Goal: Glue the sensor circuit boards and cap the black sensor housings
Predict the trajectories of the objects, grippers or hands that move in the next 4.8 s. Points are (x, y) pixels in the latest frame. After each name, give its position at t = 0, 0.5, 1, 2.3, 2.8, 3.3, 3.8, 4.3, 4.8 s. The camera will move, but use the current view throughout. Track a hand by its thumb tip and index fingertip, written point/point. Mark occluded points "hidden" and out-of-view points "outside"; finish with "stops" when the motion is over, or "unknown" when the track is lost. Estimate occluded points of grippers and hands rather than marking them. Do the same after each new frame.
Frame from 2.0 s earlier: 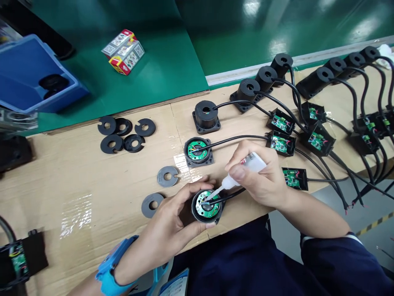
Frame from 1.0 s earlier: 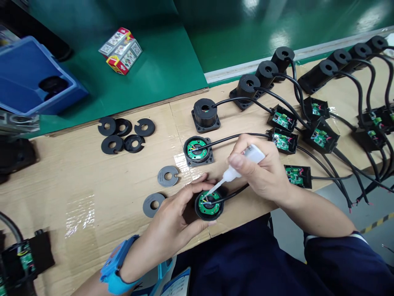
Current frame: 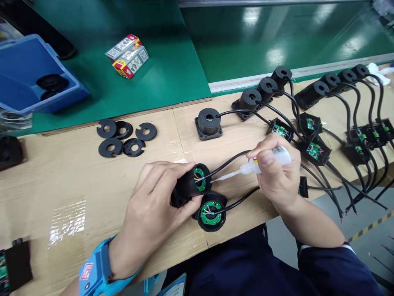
small white glue bottle: (268, 161) (259, 164) (260, 170) (245, 158) (274, 113) (187, 51) (178, 70) stops
black sensor housing with cabled circuit box: (211, 212) (211, 212) (211, 212) (211, 212) (211, 212) (211, 212) (211, 212) (206, 206) (205, 203)
black sensor housing with cabled circuit box: (193, 183) (194, 185) (191, 183) (203, 178) (201, 162) stops
black slotted ring cap: hidden hidden hidden hidden hidden hidden (144, 208) (166, 226) (191, 214)
left hand: (199, 187)/(194, 168) (198, 191)/(195, 168) (202, 191)/(192, 168) (211, 188)/(205, 160) unknown
right hand: (259, 151)/(252, 160) (245, 157)/(247, 166) (244, 168)/(248, 167) (229, 154)/(235, 157) (295, 106)/(253, 108) (174, 60)/(188, 46) (177, 82)/(180, 57) (240, 201)/(240, 189) (224, 195)/(236, 191)

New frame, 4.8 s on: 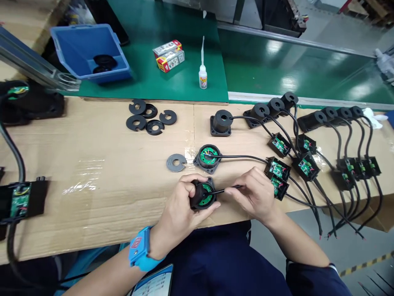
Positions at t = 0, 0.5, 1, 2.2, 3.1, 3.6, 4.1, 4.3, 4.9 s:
black slotted ring cap: (195, 193) (192, 203) (206, 192) (203, 194) (206, 193) (202, 193) stops
black slotted ring cap: (176, 163) (176, 163) (176, 163) (176, 163) (176, 163) (176, 163) (176, 158) (191, 139) (196, 149)
left hand: (215, 203)/(192, 198) (191, 217)/(190, 205) (210, 211)/(215, 183) (200, 191)/(211, 175) (198, 192)/(214, 188) (198, 190)/(208, 175) (183, 166)/(183, 146) (196, 147)/(196, 124) (202, 155)/(198, 130)
right hand: (224, 188)/(235, 187) (225, 186)/(234, 185) (224, 187)/(233, 185) (210, 196)/(219, 186) (205, 203)/(216, 183) (209, 197)/(219, 186) (207, 198)/(220, 169) (208, 197)/(227, 161) (208, 199)/(227, 156)

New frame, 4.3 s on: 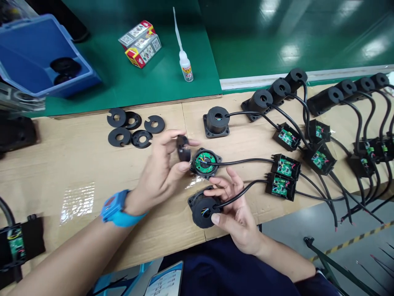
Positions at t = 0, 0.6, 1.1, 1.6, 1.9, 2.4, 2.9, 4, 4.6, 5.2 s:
black sensor housing with cabled circuit box: (205, 163) (200, 171) (199, 173) stops
black slotted ring cap: (183, 150) (191, 158) (196, 170) (199, 169) (201, 172) (200, 173) (199, 173) (202, 173) (201, 176) (199, 173)
left hand: (189, 164)/(186, 135) (199, 170)/(189, 140) (199, 186)/(203, 157) (205, 183)/(207, 158) (198, 188)/(207, 161) (188, 186)/(206, 168) (200, 158)/(213, 141) (194, 174)/(208, 177) (195, 180)/(208, 181) (186, 176)/(205, 181)
right hand: (212, 216)/(229, 170) (213, 219)/(229, 163) (216, 217)/(226, 166) (215, 216)/(230, 165) (214, 219)/(225, 172) (195, 224)/(201, 185) (202, 206)/(202, 185) (217, 220)/(223, 191) (217, 213)/(225, 198) (231, 222)/(241, 221)

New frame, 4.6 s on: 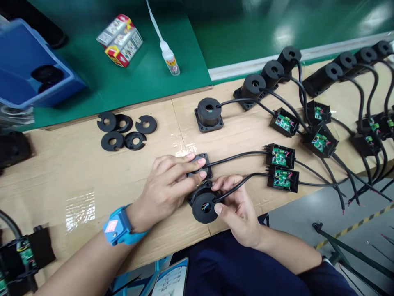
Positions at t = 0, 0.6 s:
left hand: (192, 176)/(204, 175) (182, 173)/(201, 176)
right hand: (217, 206)/(224, 192) (232, 214)/(243, 213)

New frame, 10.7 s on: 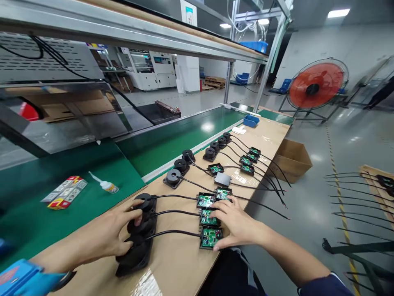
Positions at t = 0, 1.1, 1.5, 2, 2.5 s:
black sensor housing with cabled circuit box: (134, 254) (145, 230) stops
black sensor housing with cabled circuit box: (142, 225) (153, 206) stops
black slotted ring cap: (132, 252) (142, 228) (143, 229) stops
black slotted ring cap: (140, 223) (152, 204) stops
capped black sensor housing with cabled circuit box: (145, 205) (156, 189) stops
left hand: (123, 240)/(132, 228) (142, 246)/(144, 200) unknown
right hand: (214, 249)/(209, 218) (232, 171)/(228, 167) (237, 167)/(238, 168) (192, 172)/(182, 156) (184, 175)/(168, 176)

